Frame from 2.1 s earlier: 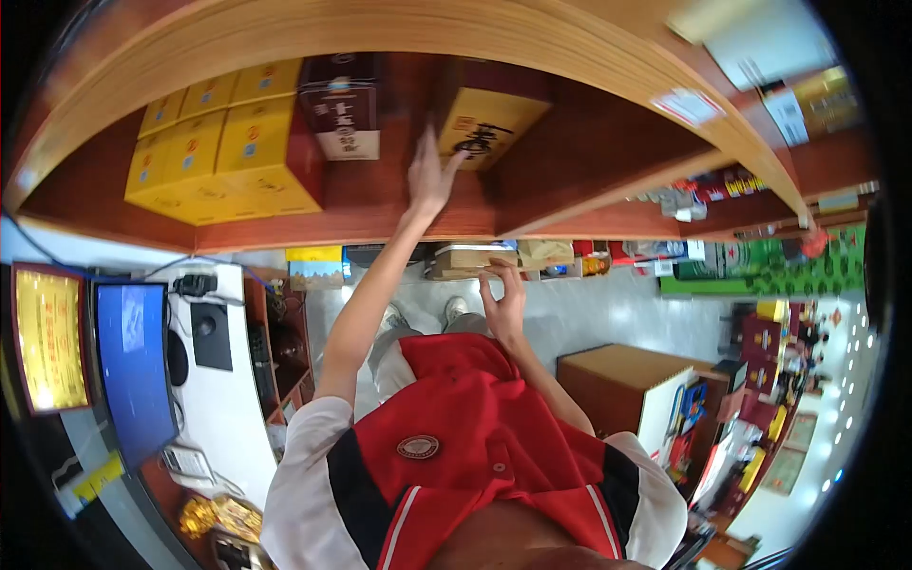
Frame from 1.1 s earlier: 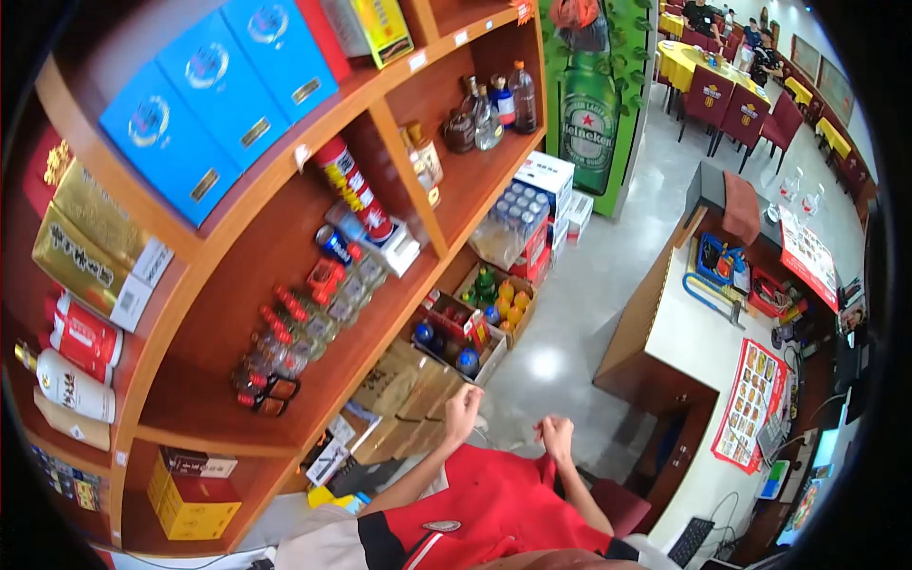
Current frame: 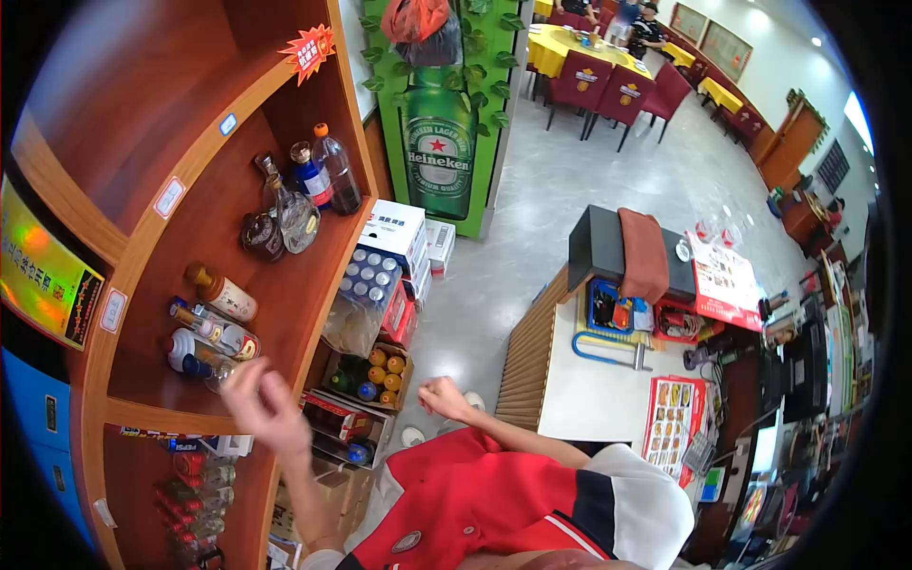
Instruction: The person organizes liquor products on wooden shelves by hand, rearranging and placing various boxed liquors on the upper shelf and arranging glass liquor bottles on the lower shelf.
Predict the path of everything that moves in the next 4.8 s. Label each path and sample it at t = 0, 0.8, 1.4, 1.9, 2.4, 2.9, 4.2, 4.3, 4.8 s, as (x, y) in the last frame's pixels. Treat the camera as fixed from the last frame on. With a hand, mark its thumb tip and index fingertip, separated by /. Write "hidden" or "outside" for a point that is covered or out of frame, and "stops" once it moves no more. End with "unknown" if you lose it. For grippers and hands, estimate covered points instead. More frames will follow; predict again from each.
left hand: (265, 374)/(259, 362) (101, 433)/(75, 429) (105, 452)/(74, 452) (105, 465)/(77, 466) (109, 469)/(85, 461) (112, 469)/(82, 465) (102, 453)/(76, 456) stops
right hand: (421, 389)/(424, 403) (142, 416)/(132, 407) (88, 446)/(73, 420) (85, 438)/(75, 412) (83, 420)/(74, 387) (90, 440)/(74, 414) unknown

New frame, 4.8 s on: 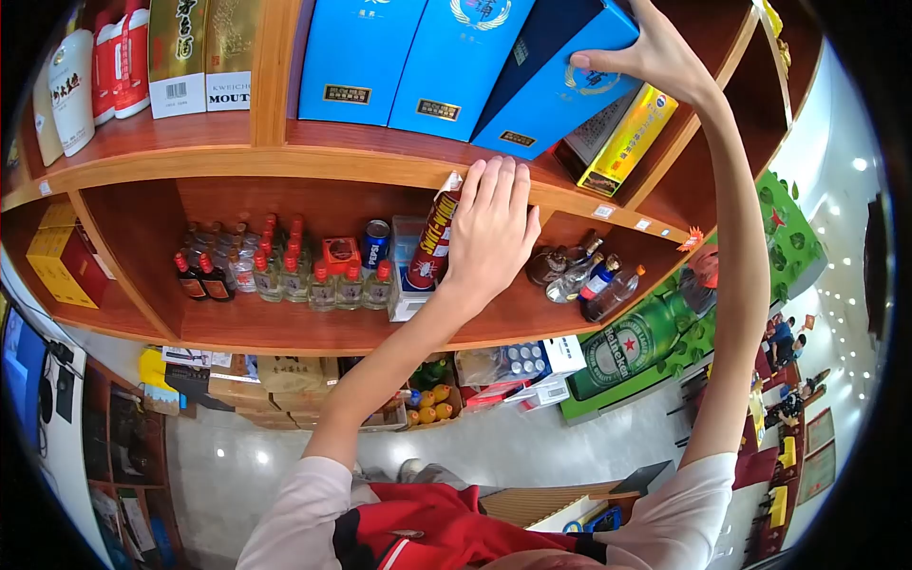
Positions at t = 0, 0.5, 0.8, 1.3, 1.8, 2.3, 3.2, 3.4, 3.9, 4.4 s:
blue liquor box: (559, 78) (652, 154) (685, 203) (740, 214) (697, 157) (652, 137) (617, 111) (612, 106) hidden hidden
blue liquor box: (456, 64) (456, 64) (456, 64) (456, 64) (456, 64) (456, 64) (456, 64) (456, 64) (456, 64) (467, 47)
left hand: (534, 210)/(520, 170) (602, 256)/(549, 167) (659, 320)/(647, 289) (731, 258)/(717, 246) (700, 240)/(722, 216) (679, 226)/(674, 191) (614, 169)/(610, 155) (570, 179)/(558, 168) (572, 194)/(554, 176) (570, 195)/(550, 173)
right hand: (577, 69)/outside (731, 188)/(728, 86) (784, 224)/(773, 151) (799, 227)/(787, 206) (722, 143)/(717, 116) (677, 162)/(681, 147) (622, 118)/(617, 112) (621, 115)/(616, 110) (659, 55)/(667, 25) outside

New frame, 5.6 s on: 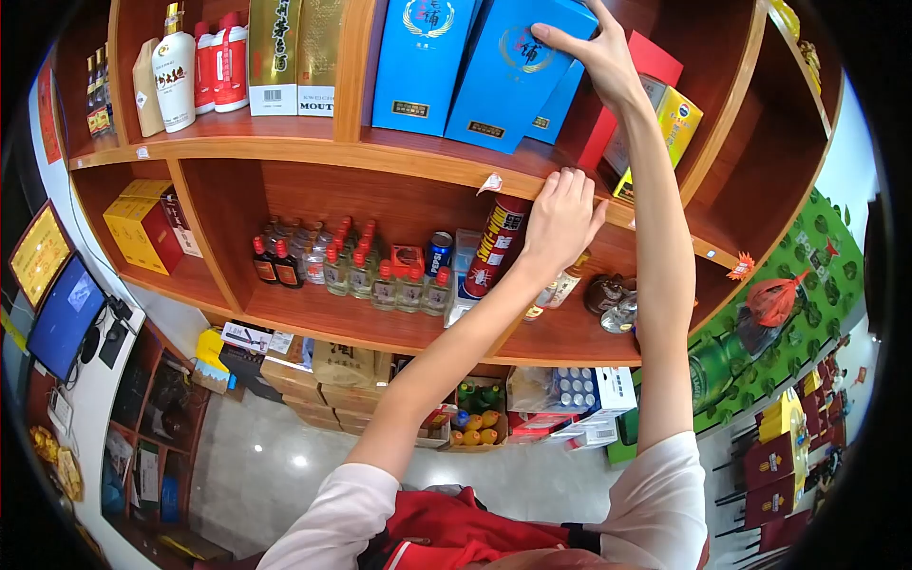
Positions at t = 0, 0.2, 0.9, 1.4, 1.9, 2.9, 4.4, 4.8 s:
blue liquor box: (516, 74) (539, 77) (719, 167) (771, 221) (759, 203) (681, 152) (709, 169) (709, 169)
blue liquor box: (420, 60) (420, 60) (420, 60) (420, 60) (420, 60) (420, 60) (424, 50) (508, 66)
left hand: (602, 203)/(583, 189) (610, 210)/(593, 186) (717, 292)/(645, 220) (767, 264)/(761, 263) (753, 245)/(738, 200) (637, 186)/(620, 169) (624, 192)/(629, 176) (625, 223)/(609, 185)
right hand: (531, 35)/outside (571, 51)/(592, 9) (808, 162)/(773, 118) (828, 226)/(826, 201) (799, 206)/(800, 190) (698, 170)/(702, 151) (439, 6)/outside (560, 30)/(568, 13)

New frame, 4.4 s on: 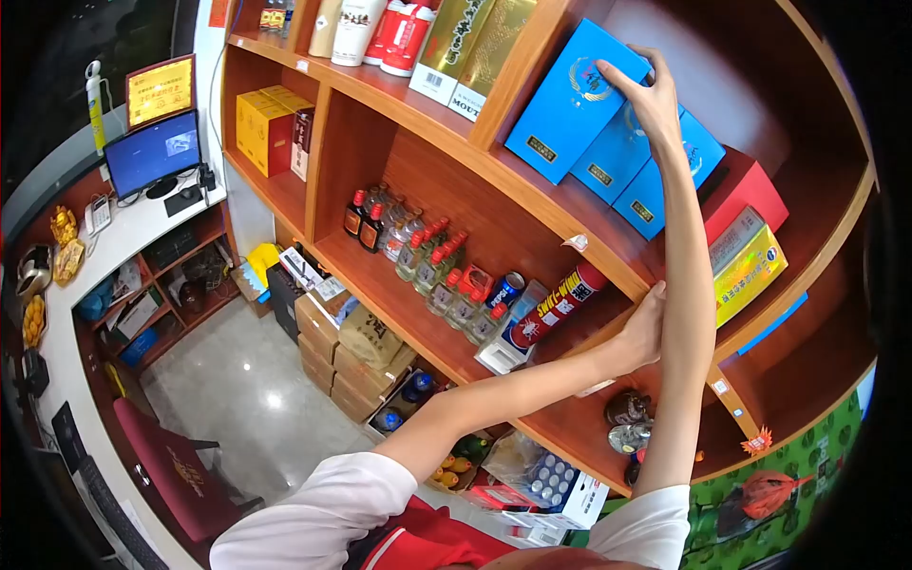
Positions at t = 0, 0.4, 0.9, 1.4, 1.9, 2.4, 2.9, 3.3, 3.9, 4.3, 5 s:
blue liquor box: (573, 103) (636, 148) (701, 215) (733, 293) (795, 414) (792, 361) (769, 317) (765, 324) stops
blue liquor box: hidden (579, 101) (579, 101) (579, 101) (579, 101) (579, 101) (579, 101) (579, 101) (574, 102) (569, 99) (619, 135)
left hand: (688, 309)/(700, 297) (674, 332)/(676, 291) (674, 332)/(599, 230) (679, 340)/(719, 337) (762, 447)/(759, 385) (757, 390)/(784, 374) (738, 382)/(749, 354) (714, 371)/(726, 360) (654, 302)/(648, 272) (652, 302)/(643, 273) (638, 361)/(603, 291)
right hand: (597, 69)/(622, 52) (689, 132)/(704, 121) (788, 213)/(764, 167) (849, 356)/(840, 291) (806, 427)/(816, 395) (802, 366)/(819, 337) (766, 314)/(789, 304) (808, 334)/(819, 330) (579, 68)/(607, 43) (577, 72)/(600, 32) (681, 114)/(683, 43)

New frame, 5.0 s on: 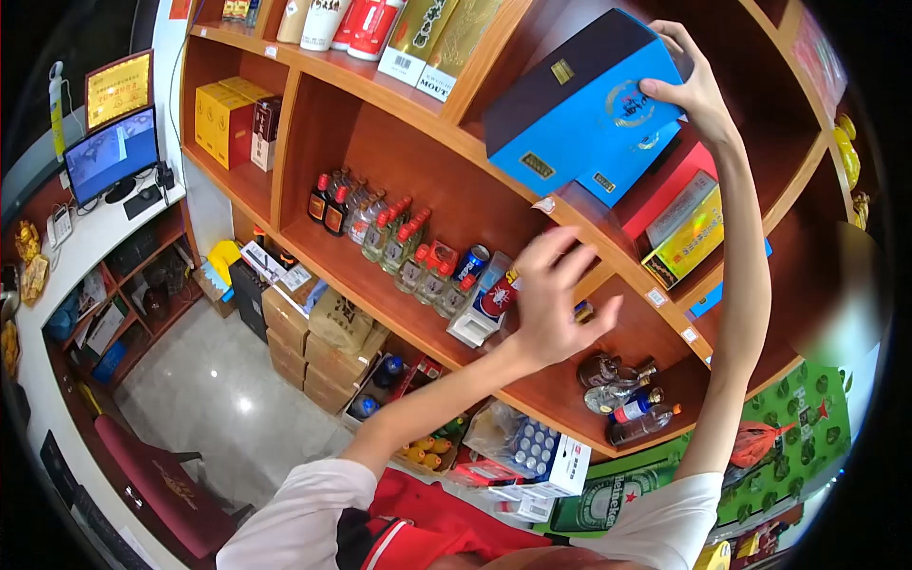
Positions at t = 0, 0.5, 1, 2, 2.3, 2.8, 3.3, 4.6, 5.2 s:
blue liquor box: (584, 107) (645, 242) (703, 305) (741, 297) (739, 295) (739, 290) (749, 298) stops
blue liquor box: (582, 114) (582, 114) (582, 114) (582, 114) (582, 114) (582, 114) (582, 114) (596, 136) (656, 289)
left hand: (616, 300)/(580, 237) (632, 353)/(575, 327) (658, 379)/(657, 330) (671, 303)/(670, 282) (643, 267)/(639, 250) (644, 267)/(636, 255) (639, 273)/(634, 252) (632, 275)/(626, 250) (626, 355)/(602, 290)
right hand: (639, 89)/(642, 30) (749, 232)/(696, 116) (791, 338)/(781, 262) (768, 301)/(779, 277) (743, 315)/(757, 290) (733, 308)/(745, 291) (695, 220)/(705, 206) (610, 150)/(648, 103) (698, 326)/(750, 257)

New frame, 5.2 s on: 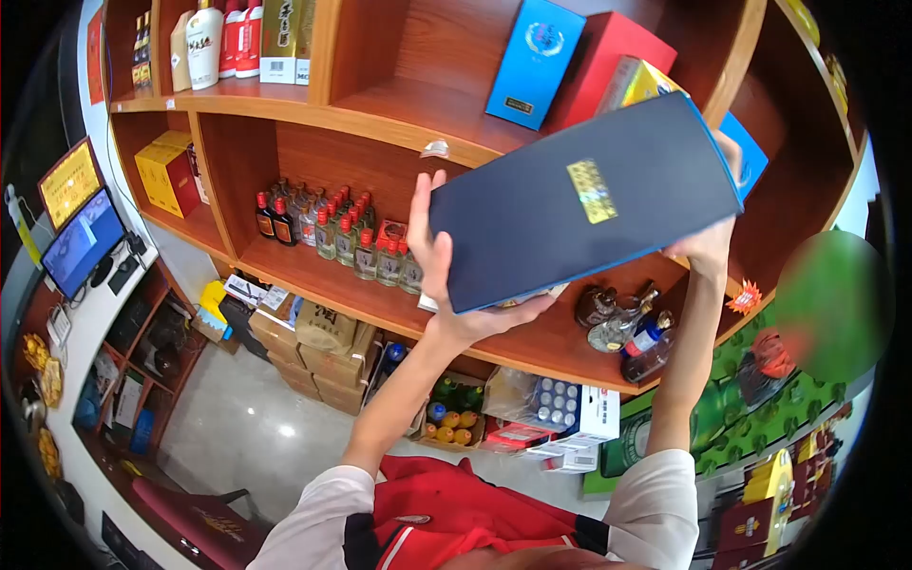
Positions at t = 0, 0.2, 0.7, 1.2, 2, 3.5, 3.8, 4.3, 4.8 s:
blue liquor box: (584, 202) (575, 207) (640, 245) (779, 259) (704, 177) hidden hidden hidden hidden
blue liquor box: (534, 63) (534, 63) (534, 63) (534, 63) (534, 63) (528, 60) (520, 64) (578, 81) (666, 206)
left hand: (554, 296)/(451, 225) (514, 250)/(465, 213) (600, 316)/(569, 276) (693, 258)/(688, 220) (662, 252)/(654, 211) (641, 254)/(637, 208) (638, 253)/(635, 211) (553, 261)/(469, 210) (584, 298)/(590, 252)
right hand: (652, 236)/(703, 129) (702, 224)/(673, 130) (661, 340)/(706, 249) (791, 275)/(806, 256) (715, 194)/(718, 176) (544, 40)/outside (525, 46)/outside (628, 119)/(653, 20) (843, 212)/(786, 148)

